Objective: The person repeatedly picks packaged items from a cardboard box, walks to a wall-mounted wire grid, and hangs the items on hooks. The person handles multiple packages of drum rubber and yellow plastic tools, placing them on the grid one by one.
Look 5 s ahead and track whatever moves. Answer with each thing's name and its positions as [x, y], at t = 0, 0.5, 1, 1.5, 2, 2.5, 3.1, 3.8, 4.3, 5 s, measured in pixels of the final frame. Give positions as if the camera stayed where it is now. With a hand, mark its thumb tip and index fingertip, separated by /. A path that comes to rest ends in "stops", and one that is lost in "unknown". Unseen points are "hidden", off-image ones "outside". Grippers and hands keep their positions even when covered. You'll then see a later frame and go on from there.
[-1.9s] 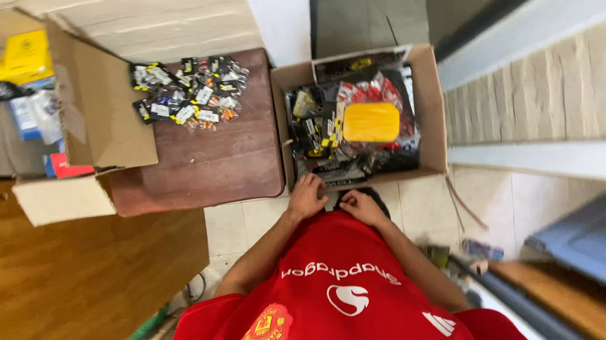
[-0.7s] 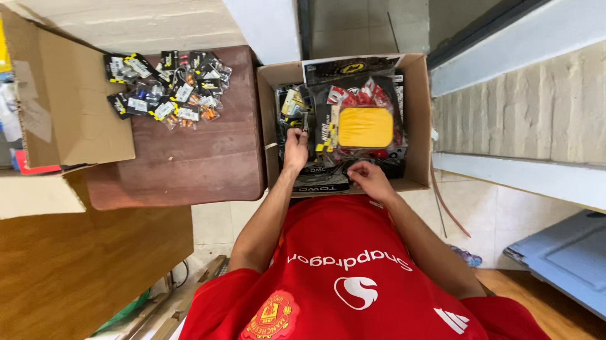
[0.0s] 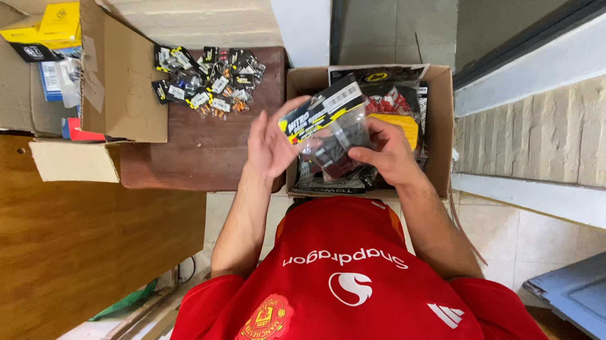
Nitro drum rubber packet: [329, 129] [330, 122] [314, 134] [209, 154] [115, 198] [135, 232] [164, 337] outside outside outside
left hand: [266, 111]/[309, 97] [328, 158]/[306, 159] [313, 168]/[293, 166] [204, 187]/[193, 181] [134, 227]/[126, 216] [162, 251]/[138, 244] [197, 331]/[178, 335] outside outside outside
right hand: [345, 154]/[355, 140] [336, 154]/[345, 135] [336, 155]/[339, 143] [233, 181]/[244, 161] [153, 217]/[150, 192] [172, 239]/[169, 223] [192, 337]/[180, 321] outside outside outside

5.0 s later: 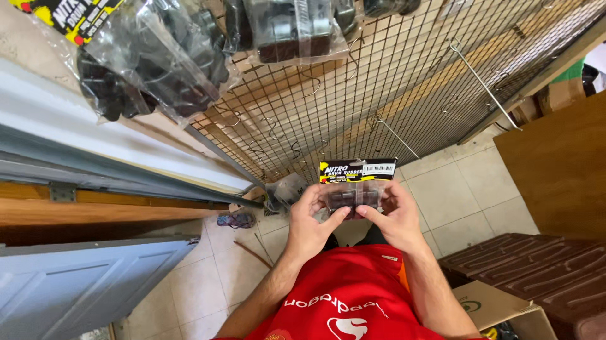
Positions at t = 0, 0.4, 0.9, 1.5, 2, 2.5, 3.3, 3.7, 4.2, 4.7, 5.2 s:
Nitro drum rubber packet: [355, 187] [378, 176] [367, 155] [245, 164] [247, 154] [246, 143] [246, 143] hidden hidden hidden hidden
left hand: [350, 209]/[337, 184] [372, 198]/[352, 167] [368, 172]/[340, 138] [224, 162]/[205, 143] [229, 154]/[215, 135] [276, 210]/[267, 195] [390, 247]/[390, 242] [416, 302]/[416, 298] [445, 302]/[440, 298] [493, 269]/[486, 267] [511, 257]/[503, 256]
right hand: [358, 208]/[368, 187] [381, 199]/[402, 168] [377, 178]/[386, 119] [245, 162]/[239, 130] [251, 151]/[244, 128] [292, 201]/[291, 192] [447, 298]/[453, 290] outside outside [487, 321]/[482, 330] [504, 325]/[495, 330]

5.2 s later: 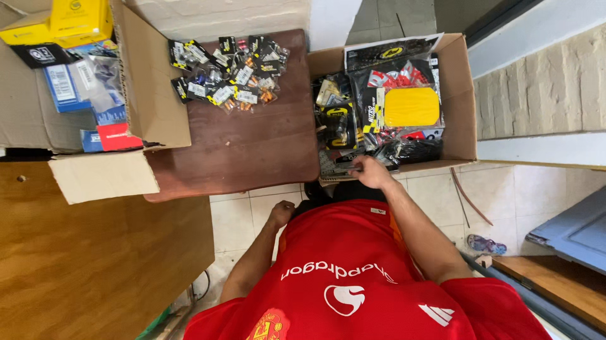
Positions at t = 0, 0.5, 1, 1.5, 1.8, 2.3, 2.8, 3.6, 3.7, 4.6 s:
Nitro drum rubber packet: [338, 127] [338, 127] [336, 120] [349, 117] [370, 108] [428, 94] [433, 91] [433, 117] [426, 113] [417, 113]
left hand: [296, 207]/[296, 203] [286, 212]/[286, 211] [283, 210]/[285, 209] [334, 182]/[335, 175] [372, 131]/[364, 126] [418, 114]/[417, 115] [429, 130]/[418, 114] [435, 138]/[422, 128] [424, 139]/[418, 130] [406, 131]/[392, 126]
right hand: [350, 174]/[351, 165] [324, 132]/[331, 123] [336, 128]/[340, 126] [365, 128]/[382, 134] [383, 130]/[405, 124] [443, 126]/[441, 116] [438, 128]/[441, 102] [444, 118]/[465, 69] [435, 121]/[453, 75] [439, 116]/[438, 130]

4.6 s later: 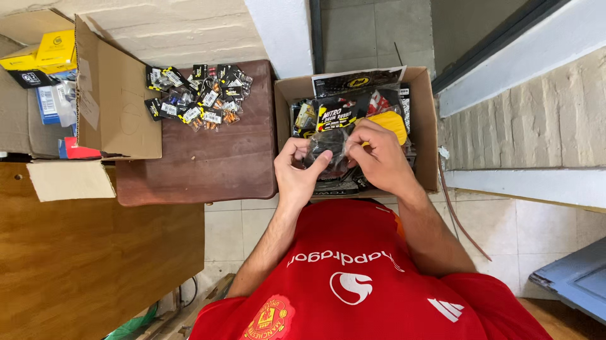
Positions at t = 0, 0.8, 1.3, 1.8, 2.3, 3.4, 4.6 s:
Nitro drum rubber packet: [334, 138] [334, 138] [356, 135] [331, 158] [230, 197] [258, 252] outside
left hand: [328, 154]/[316, 148] [327, 157]/[314, 147] [337, 162]/[335, 144] [317, 168]/[315, 161] [229, 208]/[222, 204] [263, 249]/[260, 248] outside
right hand: [350, 142]/[349, 155] [347, 146]/[349, 161] [366, 148]/[372, 140] [337, 166]/[339, 143] [249, 191]/[242, 181] [265, 241]/[250, 229] outside

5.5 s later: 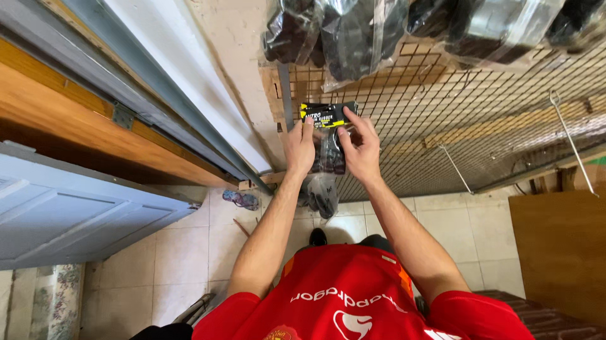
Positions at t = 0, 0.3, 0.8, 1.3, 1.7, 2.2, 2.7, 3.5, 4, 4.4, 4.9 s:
small metal S-hook: hidden hidden hidden hidden [352, 140] [356, 116] [387, 96] [376, 82] hidden hidden hidden
left hand: [308, 118]/[317, 128] [316, 133]/[317, 139] [309, 148]/[316, 136] [309, 148]/[316, 144] [298, 149]/[298, 136] [300, 164]/[292, 142] [303, 219]/[300, 198] [305, 242]/[305, 232] [303, 249]/[304, 246] [352, 226]/[349, 229] [445, 293]/[446, 295]
right hand: [341, 130]/[346, 108] [343, 145]/[349, 124] [320, 154]/[360, 114] [313, 158]/[347, 124] [359, 131]/[359, 127] [354, 115]/[357, 116] [384, 99]/[386, 102] [370, 89]/[383, 86] [389, 242]/[388, 239] [406, 285]/[398, 291] outside/[458, 331]

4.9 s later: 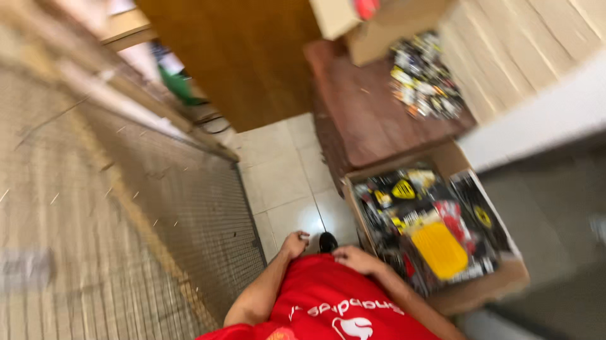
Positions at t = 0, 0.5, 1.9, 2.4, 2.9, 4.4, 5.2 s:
Nitro drum rubber packet: hidden [390, 191] [398, 182] [432, 135] [434, 137] [446, 128] [365, 66]
left hand: [309, 241]/[312, 236] [332, 210]/[334, 209] [289, 168]/[289, 172] [381, 162]/[391, 164] [417, 144]/[419, 143] [419, 158]/[431, 132] [348, 95]/[358, 74]
right hand: [335, 259]/[330, 258] [370, 235]/[371, 231] [395, 170]/[391, 183] [411, 158]/[419, 162] [405, 168]/[428, 170] [426, 165]/[452, 151] [359, 101]/[375, 87]

